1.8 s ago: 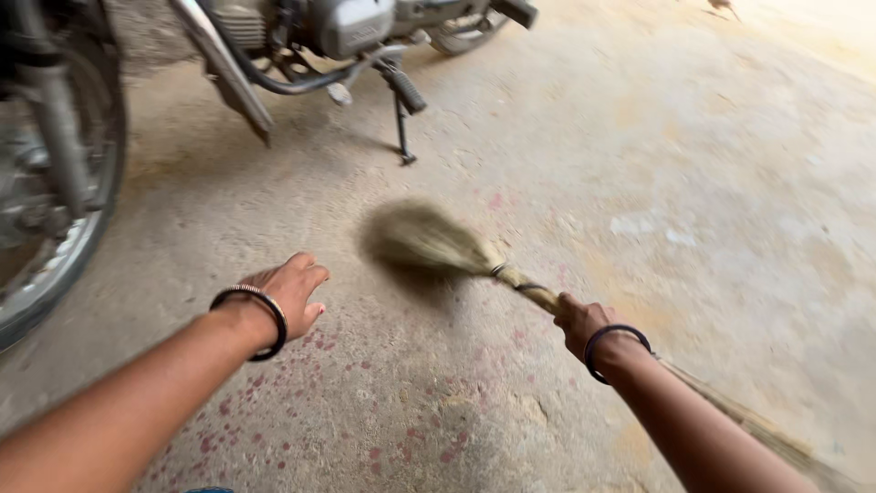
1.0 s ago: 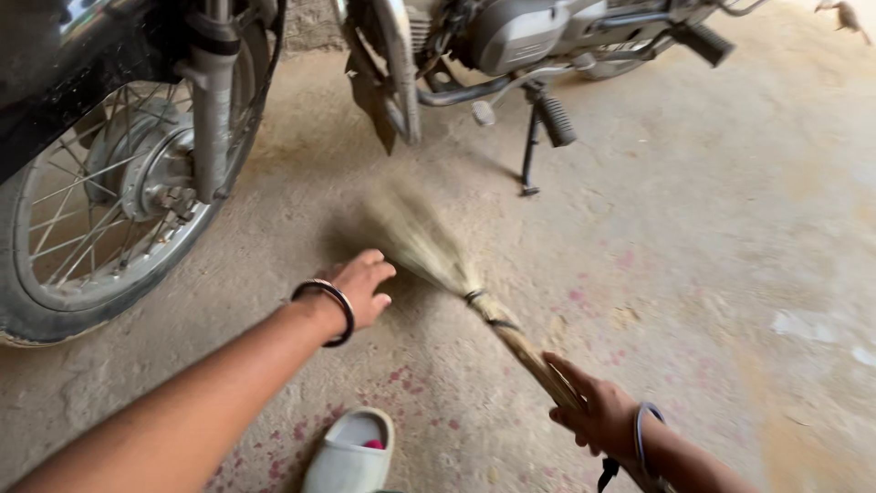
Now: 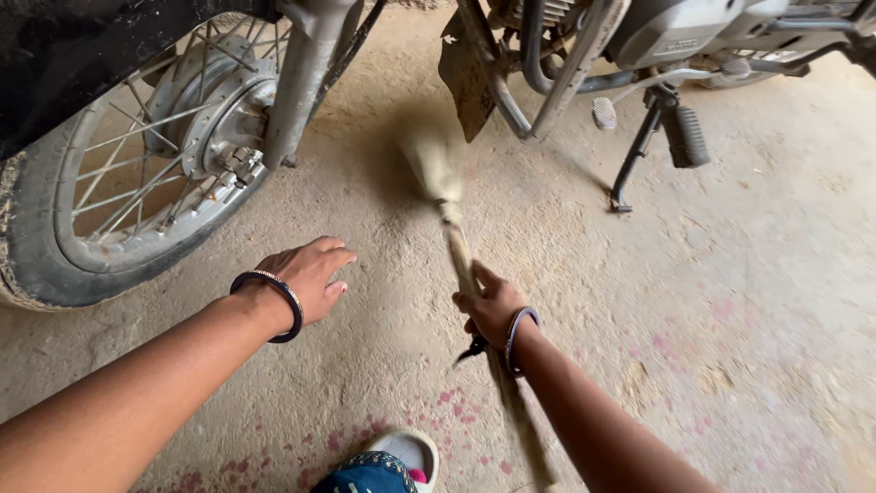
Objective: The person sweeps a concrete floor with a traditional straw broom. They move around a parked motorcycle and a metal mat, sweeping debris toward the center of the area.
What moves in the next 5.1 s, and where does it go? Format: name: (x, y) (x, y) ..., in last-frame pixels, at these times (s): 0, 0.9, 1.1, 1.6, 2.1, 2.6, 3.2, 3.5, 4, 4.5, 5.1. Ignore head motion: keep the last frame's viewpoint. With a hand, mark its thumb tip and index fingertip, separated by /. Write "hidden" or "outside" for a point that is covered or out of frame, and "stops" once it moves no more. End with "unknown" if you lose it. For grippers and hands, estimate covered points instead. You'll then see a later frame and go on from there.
straw hand broom: (456, 240) (600, 252) (580, 279) (723, 358) outside outside outside outside outside outside outside
left hand: (343, 286)/(349, 253) (403, 294)/(408, 266) (421, 305)/(429, 276) (470, 341)/(484, 307) (513, 377)/(530, 350) (614, 405)/(626, 395) (660, 490)/(672, 475) (637, 480)/(648, 468) (658, 484)/(669, 472) outside outside
right hand: (457, 299)/(477, 261) (575, 297)/(600, 275) (605, 359)/(618, 320) (751, 481)/(769, 428) outside outside outside outside outside outside outside

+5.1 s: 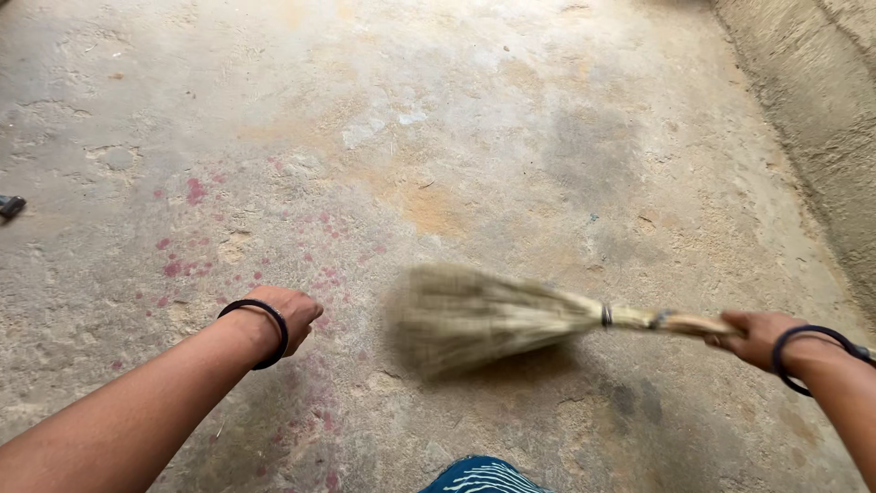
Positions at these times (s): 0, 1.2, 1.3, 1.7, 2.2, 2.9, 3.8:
straw hand broom: (650, 320) (640, 336) (585, 305) (602, 271) (511, 256) (530, 256) (512, 187)
left hand: (299, 327)/(301, 323) (361, 229)/(363, 221) (368, 228)/(369, 225) (361, 238)/(364, 227) (372, 227)/(376, 221) (368, 236)/(372, 235) (316, 226)/(315, 192)
right hand: (703, 341)/(719, 344) (614, 349)/(610, 362) (557, 327)/(553, 340) (585, 320)/(577, 328) (504, 305)/(503, 313) (524, 303)/(523, 310) (509, 215)/(502, 228)

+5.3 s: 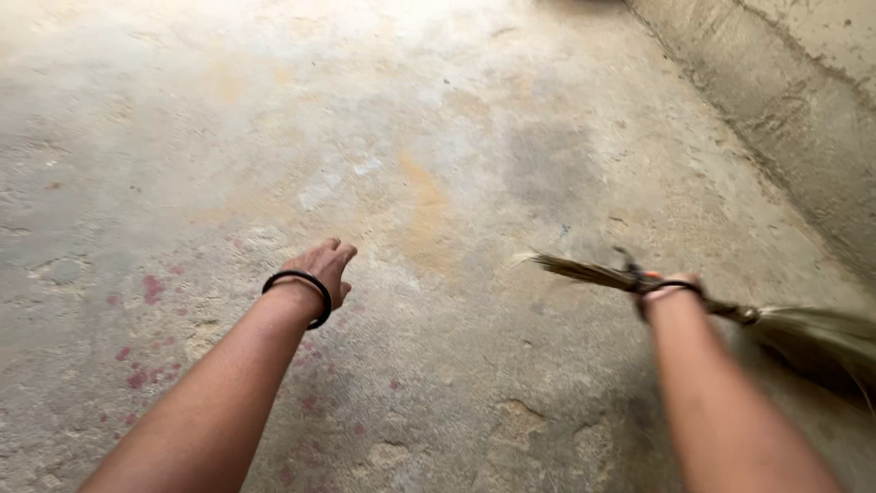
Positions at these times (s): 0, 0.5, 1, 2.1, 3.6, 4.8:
straw hand broom: (723, 308) (654, 226) (444, 183) (528, 193) (231, 255) (322, 276)
left hand: (345, 288)/(349, 252) (340, 283)/(346, 245) (279, 243)/(284, 187) (231, 282)/(252, 227) (279, 268)/(279, 274) (288, 316)/(273, 314)
right hand: (695, 271)/(669, 272) (641, 250)/(626, 256) (488, 212)/(508, 216) (583, 203)/(602, 203) (339, 261)/(340, 247) (451, 184)/(451, 187)

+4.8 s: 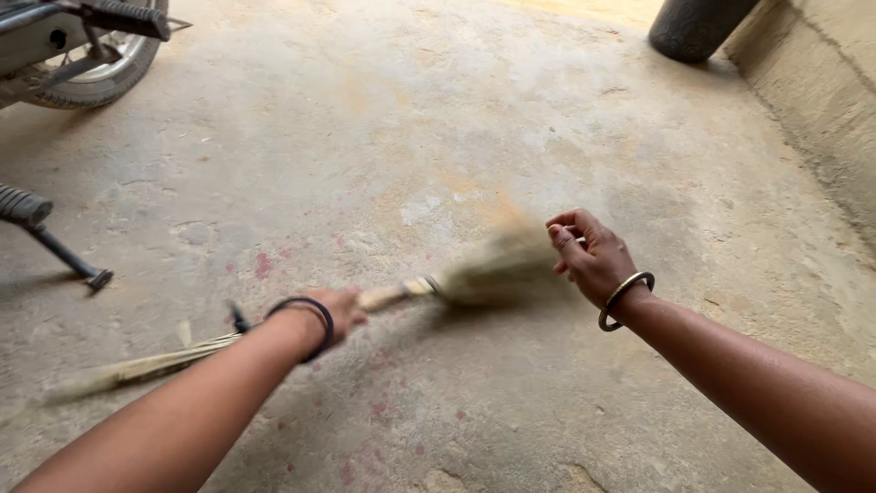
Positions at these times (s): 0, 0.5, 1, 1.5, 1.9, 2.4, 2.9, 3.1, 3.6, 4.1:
straw hand broom: (404, 290) (418, 301) (478, 346) (523, 355) (446, 258) (448, 256) (531, 268) (638, 269) (624, 252) (570, 323)
left hand: (367, 321)/(351, 315) (389, 327)/(369, 314) (440, 357)/(428, 335) (475, 391)/(465, 368) (435, 299)/(417, 296) (440, 299)/(419, 294) (506, 300)/(495, 285) (453, 283)/(444, 268) (438, 277)/(432, 257) (393, 238)/(384, 216)
right hand: (553, 231)/(550, 233) (571, 229)/(570, 232) (577, 224)/(577, 228) (616, 215)/(617, 220) (627, 228)/(629, 232) (607, 245)/(602, 257) (528, 283)/(525, 294) (616, 285)/(614, 300) (624, 283)/(629, 283) (622, 366)/(605, 329)

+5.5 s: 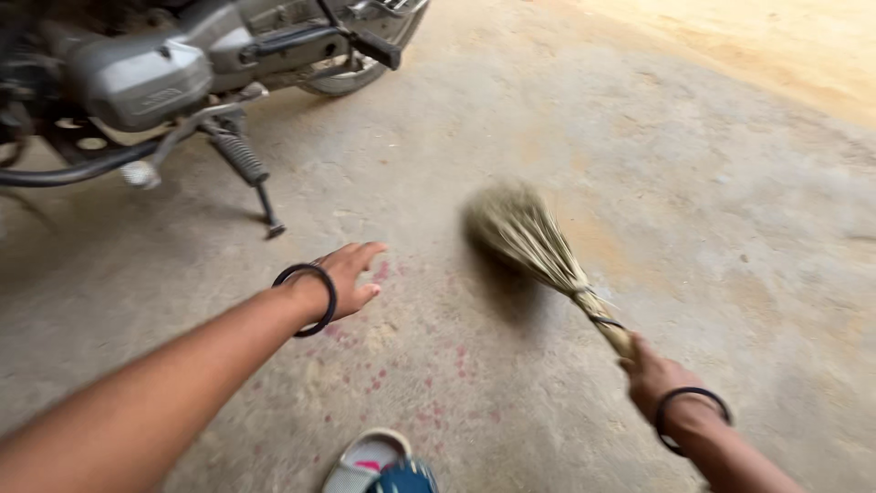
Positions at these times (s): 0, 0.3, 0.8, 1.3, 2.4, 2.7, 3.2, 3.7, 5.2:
straw hand broom: (598, 315) (500, 348) (470, 286) (579, 265) (659, 379) (764, 355) (804, 376) outside (850, 376)
left hand: (372, 290)/(376, 245) (372, 284)/(372, 259) (358, 281)/(357, 262) (373, 284)/(377, 262) (463, 307)/(470, 282) (482, 307)/(491, 281) (533, 301)/(546, 284) (619, 290)/(624, 255) (607, 296)/(606, 294)
right hand: (625, 357)/(634, 332) (558, 376)/(542, 348) (513, 318)/(509, 298) (609, 313)/(616, 314) (724, 430)/(711, 391) (810, 419)/(815, 391) (871, 459)/(872, 422) outside (850, 426)/(860, 417)

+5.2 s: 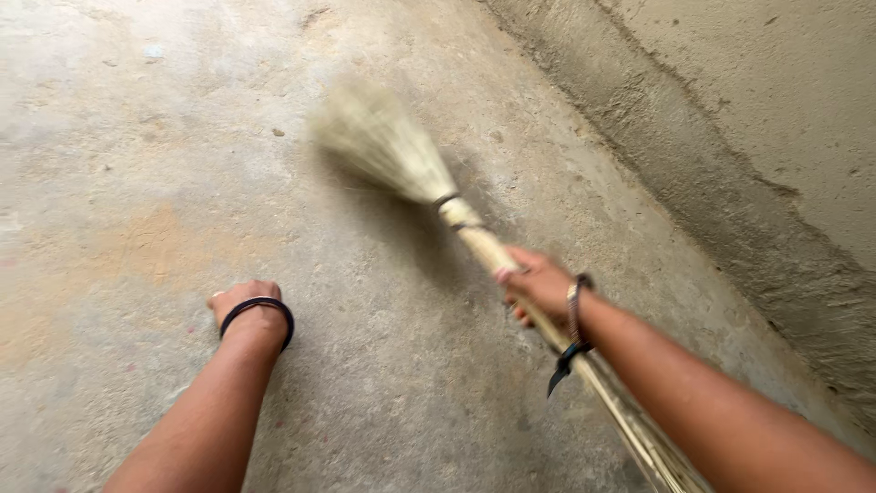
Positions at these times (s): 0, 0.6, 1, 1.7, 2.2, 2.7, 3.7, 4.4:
straw hand broom: (472, 233) (589, 219) (475, 172) (395, 165) (317, 193) (311, 187) (226, 171) (247, 182)
left hand: (269, 316)/(266, 310) (285, 308)/(269, 283) (299, 283)/(271, 261) (156, 310)/(129, 272) (136, 318)/(105, 280) (74, 277)/(51, 255) outside outside
right hand: (502, 278)/(496, 253) (571, 222)/(570, 224) (489, 206)/(488, 193) (409, 199)/(411, 191) (337, 232)/(344, 220) (353, 225)/(355, 208) (274, 202)/(281, 198) (265, 223)/(261, 233)

